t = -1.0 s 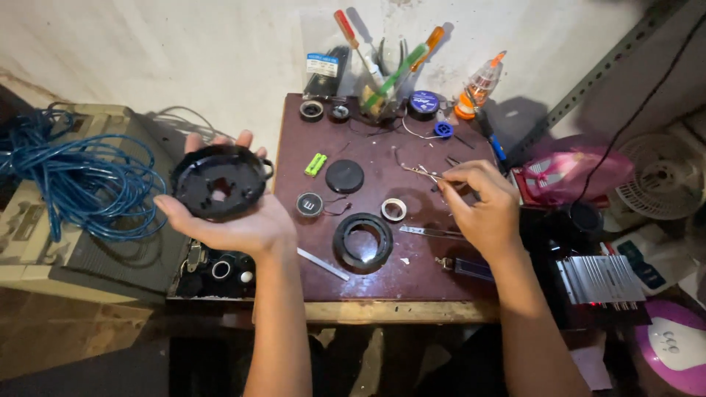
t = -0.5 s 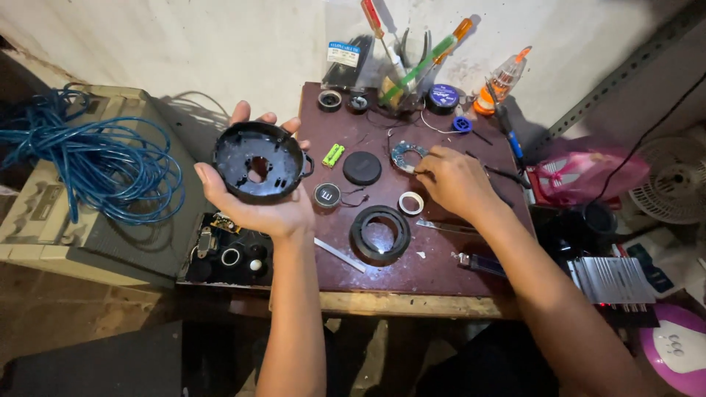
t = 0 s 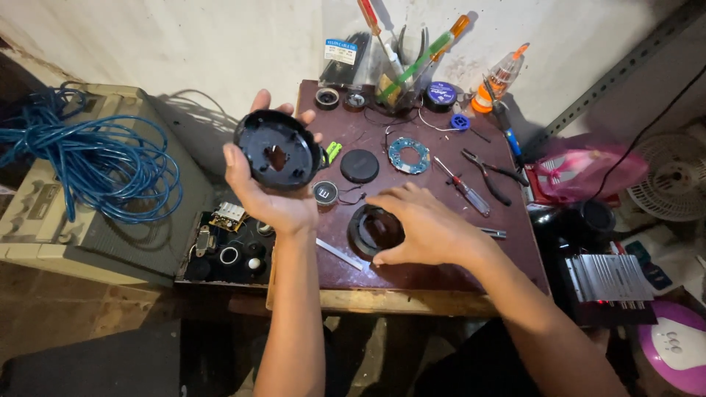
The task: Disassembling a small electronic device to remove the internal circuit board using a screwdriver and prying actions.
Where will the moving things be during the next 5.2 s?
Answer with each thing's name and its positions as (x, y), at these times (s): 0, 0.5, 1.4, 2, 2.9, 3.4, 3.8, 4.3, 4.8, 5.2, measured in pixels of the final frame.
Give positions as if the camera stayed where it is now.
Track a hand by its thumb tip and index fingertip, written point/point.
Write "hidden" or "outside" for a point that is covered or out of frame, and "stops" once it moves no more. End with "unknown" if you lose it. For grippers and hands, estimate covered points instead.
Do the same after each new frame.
black round casing half with center hole: (276, 151) (398, 162) (453, 182) (448, 176) (448, 187) (456, 186) (467, 190) (456, 193) stops
black ring-shaped casing half: (376, 232) (449, 183) (462, 190) (466, 190) (458, 191) (475, 185) (480, 191) (466, 197) (479, 195) (466, 200)
left hand: (231, 151)/(267, 97) (411, 188)/(397, 118) (475, 224)/(457, 134) (472, 221)/(456, 129) (466, 232)/(458, 141) (468, 239)/(467, 135) (493, 259)/(479, 133) (463, 237)/(472, 139) (483, 241)/(493, 147) (474, 224)/(474, 138)
right hand: (376, 264)/(366, 200) (446, 221)/(452, 142) (451, 238)/(475, 149) (454, 236)/(487, 149) (441, 231)/(476, 152) (470, 221)/(477, 145) (473, 223)/(474, 148) (458, 242)/(473, 160) (464, 227)/(475, 150) (445, 242)/(473, 155)

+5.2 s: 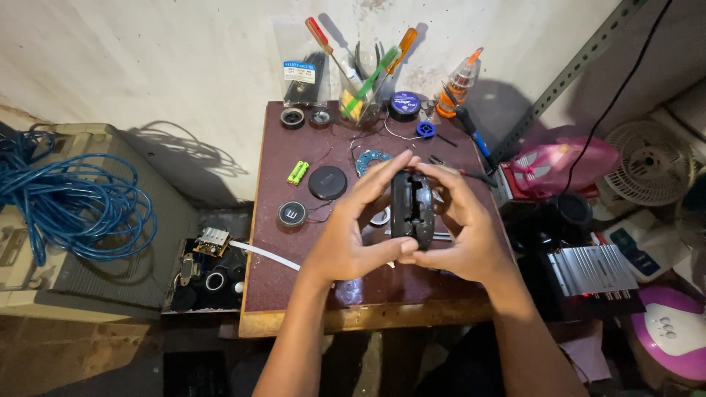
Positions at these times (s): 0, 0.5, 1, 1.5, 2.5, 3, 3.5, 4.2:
black round casing half with center hole: (402, 207) (400, 208) (402, 209) (382, 193) (400, 209) (396, 212) (401, 215) (394, 214)
black ring-shaped casing half: (422, 211) (424, 210) (421, 209) (445, 191) (428, 209) (418, 211) (424, 213) (416, 215)
left hand: (416, 240)/(410, 154) (416, 247)/(408, 159) (418, 251)/(414, 159) (397, 224)/(387, 142) (417, 252)/(406, 159) (414, 250)/(407, 162) (419, 252)/(417, 169) (407, 254)/(404, 162)
right hand: (403, 256)/(421, 167) (410, 269)/(425, 166) (407, 266)/(422, 165) (432, 244)/(459, 148) (426, 254)/(426, 166) (408, 249)/(421, 169) (432, 237)/(420, 172) (415, 256)/(418, 172)

